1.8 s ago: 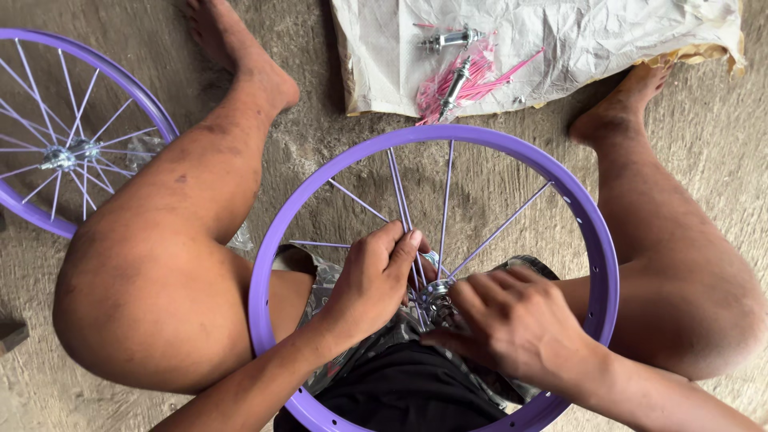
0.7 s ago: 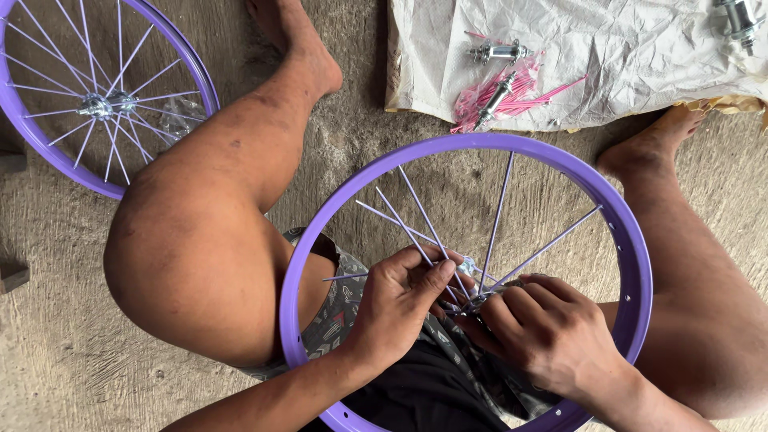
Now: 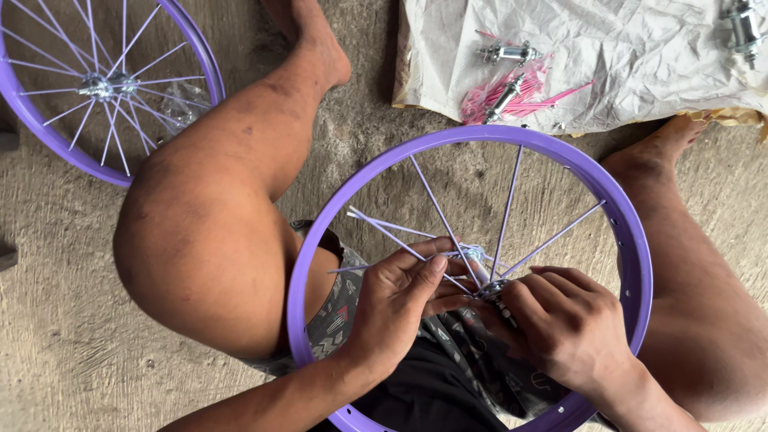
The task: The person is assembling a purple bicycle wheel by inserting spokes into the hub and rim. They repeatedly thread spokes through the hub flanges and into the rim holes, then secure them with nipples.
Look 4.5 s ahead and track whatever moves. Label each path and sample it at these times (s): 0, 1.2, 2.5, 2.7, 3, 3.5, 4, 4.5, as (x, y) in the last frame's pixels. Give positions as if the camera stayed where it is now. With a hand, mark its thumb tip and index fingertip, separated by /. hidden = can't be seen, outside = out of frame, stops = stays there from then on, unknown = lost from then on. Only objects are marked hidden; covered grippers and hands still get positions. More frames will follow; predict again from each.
partly laced purple bicycle wheel: (470, 288) (479, 280) (487, 264) (491, 262) (500, 260) (515, 266) (520, 270) (522, 270)
left hand: (438, 258)/(461, 243) (417, 249)/(442, 238) (455, 220)/(471, 217) (459, 222)/(473, 215) (471, 221)/(485, 212) (499, 232)/(515, 228) (509, 238)/(527, 234) (509, 238)/(528, 240)
right hand: (479, 309)/(512, 303) (477, 297)/(516, 297) (510, 280)/(501, 249) (541, 275)/(513, 242) (605, 170)/(592, 162) (514, 66)/(483, 76) (515, 97)/(451, 90) (501, 86)/(475, 77)

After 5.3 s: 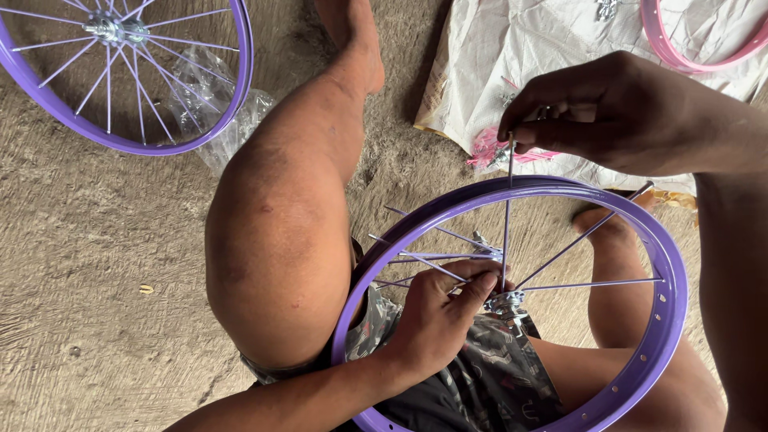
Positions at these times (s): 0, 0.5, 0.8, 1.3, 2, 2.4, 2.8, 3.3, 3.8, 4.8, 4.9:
left hand: (494, 278)/(506, 280) (494, 281)/(507, 286) (496, 283)/(508, 289) (495, 281)/(509, 286) (494, 284)/(507, 289) (494, 286)/(507, 292) (492, 289)/(505, 291) (498, 289)/(510, 295) (499, 287)/(508, 296) (491, 292)/(498, 295) (492, 293)/(501, 297)
right hand: (527, 141)/(506, 132) (509, 147)/(517, 147) (513, 148)/(541, 159) (516, 153)/(516, 143) (517, 156)/(526, 150) (502, 162)/(497, 158) (515, 161)/(530, 154) (515, 164)/(531, 157) (515, 165)/(516, 152) (499, 178)/(486, 167) (504, 172)/(502, 159)

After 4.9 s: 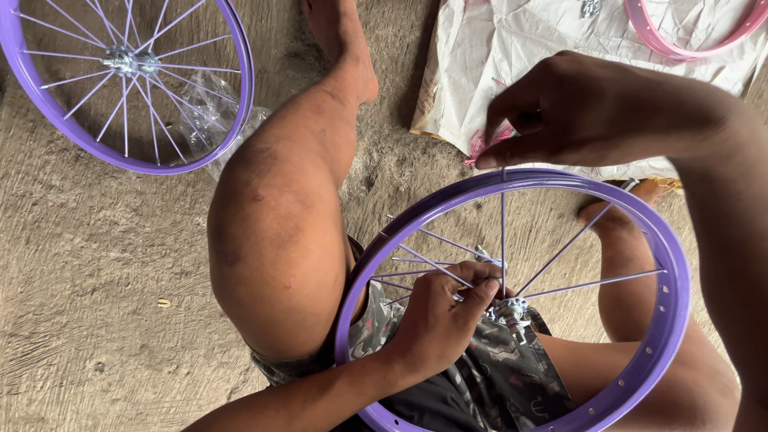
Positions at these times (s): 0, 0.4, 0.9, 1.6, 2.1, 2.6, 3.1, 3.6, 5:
partly laced purple bicycle wheel: (511, 305) (516, 307) (516, 309) (446, 308) (461, 310) (479, 331) (477, 344) (477, 343) (474, 349)
small silver spoke nipple: hidden hidden hidden hidden hidden hidden hidden (596, 193) (576, 240)
left hand: (494, 285)/(504, 289) (499, 287)/(503, 288) (498, 290)/(504, 289) (494, 283)/(494, 265) (498, 294)/(506, 251) (511, 313)/(521, 263) (517, 330)/(536, 288) (515, 329)/(539, 282) (507, 332)/(521, 289)
right hand: (495, 165)/(494, 153) (498, 166)/(495, 161) (501, 165)/(499, 159) (612, 273)/(593, 265) (695, 243)/(676, 222) (578, 192)/(570, 171) (589, 213)/(584, 195) (605, 211)/(599, 183) (590, 244)/(575, 228)

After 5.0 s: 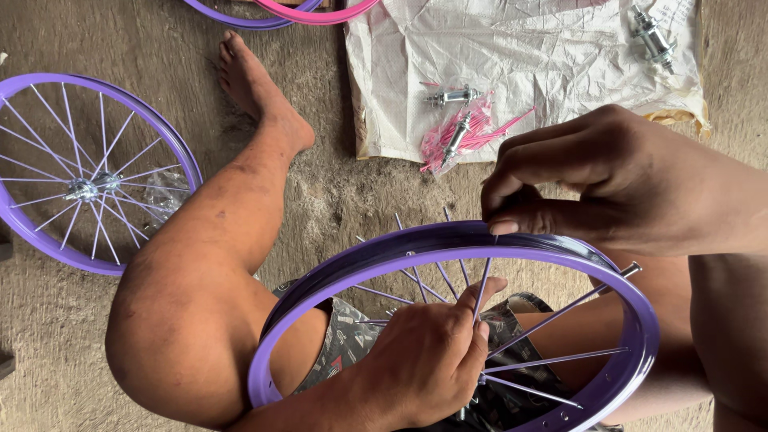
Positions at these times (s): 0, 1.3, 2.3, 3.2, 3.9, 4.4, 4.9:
partly laced purple bicycle wheel: (455, 354) (456, 354) (457, 354) (481, 352) stops
small silver spoke nipple: (496, 230) (496, 232) hidden (498, 230) (505, 223) (520, 219) (521, 229)
left hand: (481, 329)/(491, 280) (482, 328)/(492, 272) (484, 331)/(494, 277) (498, 336)/(511, 279) (506, 337)/(516, 279) (513, 339)/(525, 278) (512, 337)/(523, 276)
right hand: (507, 232)/(493, 219) (497, 232)/(508, 218) (512, 243)/(501, 234) (521, 233)/(494, 218) (506, 230)/(490, 219) (518, 249)/(529, 239) (537, 235)/(516, 235)

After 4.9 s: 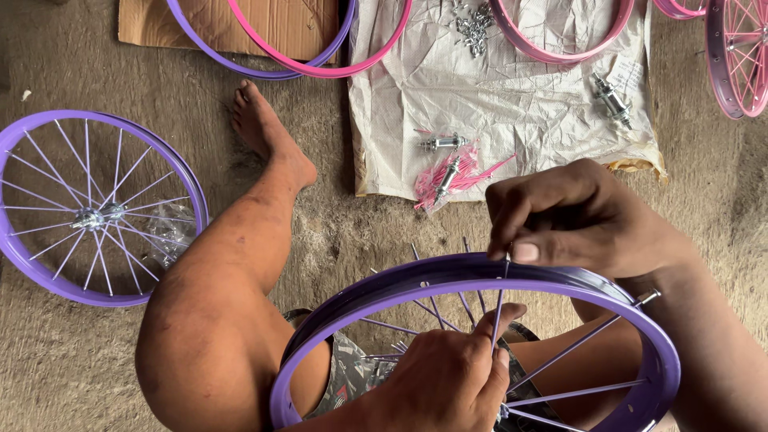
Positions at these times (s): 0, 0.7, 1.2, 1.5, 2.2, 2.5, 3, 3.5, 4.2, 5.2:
partly laced purple bicycle wheel: (475, 382) (475, 382) (474, 380) (474, 379) (472, 377) (472, 379) (471, 365) (454, 330) (451, 327) (446, 333)
small silver spoke nipple: (508, 258) (502, 264) (499, 264) (502, 262) (504, 251) (503, 256) (477, 237) (424, 180) (431, 183) (440, 202)
left hand: (502, 364)/(510, 306) (502, 361)/(508, 309) (500, 363)/(508, 310) (499, 363)/(507, 309) (499, 361)/(509, 309) (494, 359)/(503, 301) (496, 340)/(505, 284) (457, 286)/(466, 247) (446, 354)/(439, 293) (426, 376)/(433, 355)
right hand: (522, 262)/(503, 264) (511, 261)/(522, 260) (510, 272)/(509, 269) (506, 266)/(508, 260) (512, 267)/(506, 260) (529, 251)/(510, 243) (571, 210)/(538, 203) (491, 421)/(479, 369) (470, 360)/(471, 328) (514, 349)/(514, 302)

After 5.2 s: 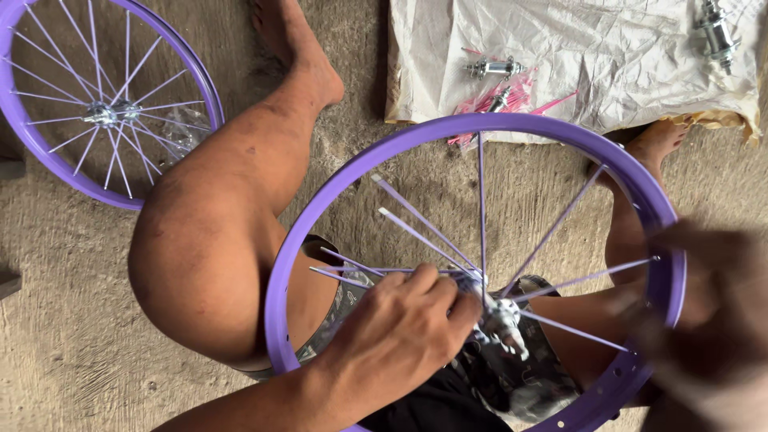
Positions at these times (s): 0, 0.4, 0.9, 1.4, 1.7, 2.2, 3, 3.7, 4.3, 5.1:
partly laced purple bicycle wheel: (475, 281) (451, 305) (439, 320) (441, 307) (437, 311) (441, 313) (436, 309) (449, 307) stops
small silver spoke nipple: (493, 135) (496, 145) (572, 183) hidden hidden hidden hidden hidden hidden hidden
left hand: (447, 320)/(457, 301) (430, 339)/(440, 325) (454, 328)/(442, 310) (427, 311)/(411, 308) (447, 314)/(458, 304) (429, 334)/(421, 321) (442, 323)/(431, 280) (440, 276)/(441, 280) (431, 253)/(446, 267) (422, 241)/(446, 257)
right hand: (555, 309)/(568, 259) (623, 237)/(588, 223) (630, 300)/(617, 267) (466, 328)/(457, 286) (466, 342)/(442, 295) (456, 317)/(454, 306) (453, 317)/(438, 301) (448, 290)/(450, 276) (461, 276)/(466, 211) (462, 266)/(460, 202)

